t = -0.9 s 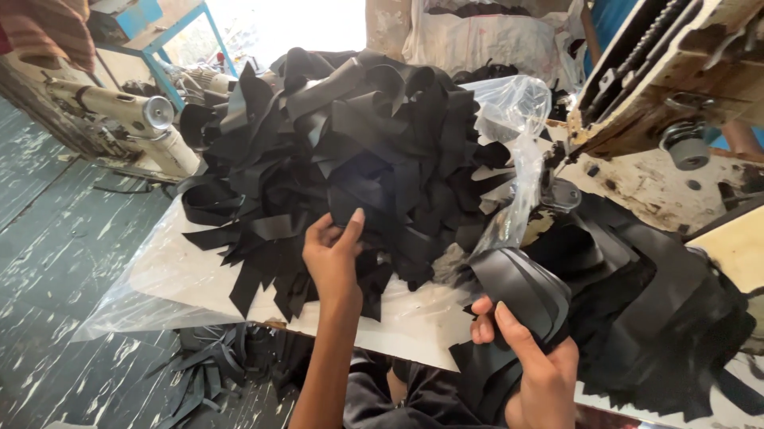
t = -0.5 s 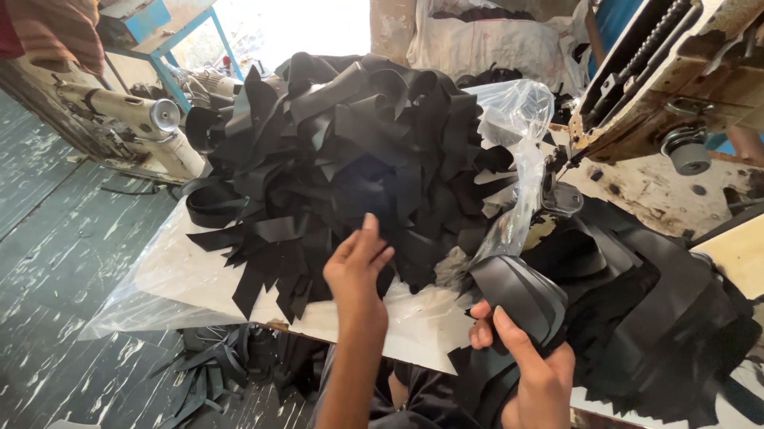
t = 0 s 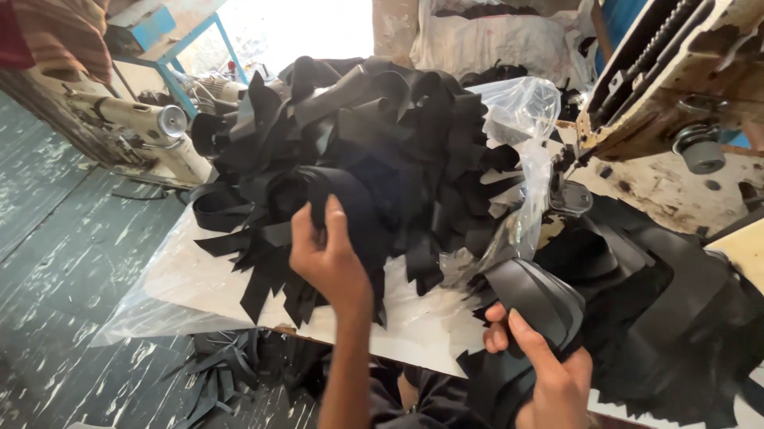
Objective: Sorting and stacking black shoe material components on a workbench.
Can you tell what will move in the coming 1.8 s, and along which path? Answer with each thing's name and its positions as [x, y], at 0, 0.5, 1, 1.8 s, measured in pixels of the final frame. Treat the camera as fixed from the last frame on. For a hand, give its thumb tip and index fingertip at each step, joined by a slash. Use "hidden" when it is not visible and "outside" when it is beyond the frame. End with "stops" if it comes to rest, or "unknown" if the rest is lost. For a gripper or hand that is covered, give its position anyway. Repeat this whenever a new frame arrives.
stack of folded black shoe pieces: [532, 316] [518, 316] [463, 321] [483, 330]
black shoe material strip: [343, 209] [363, 227] [437, 293] hidden
left hand: [333, 204]/[332, 202] [383, 222]/[364, 208] [475, 347]/[462, 288] [446, 329]/[480, 301]
right hand: [521, 321]/[514, 298] [506, 320]/[501, 301] [500, 295]/[468, 300] [474, 339]/[463, 318]

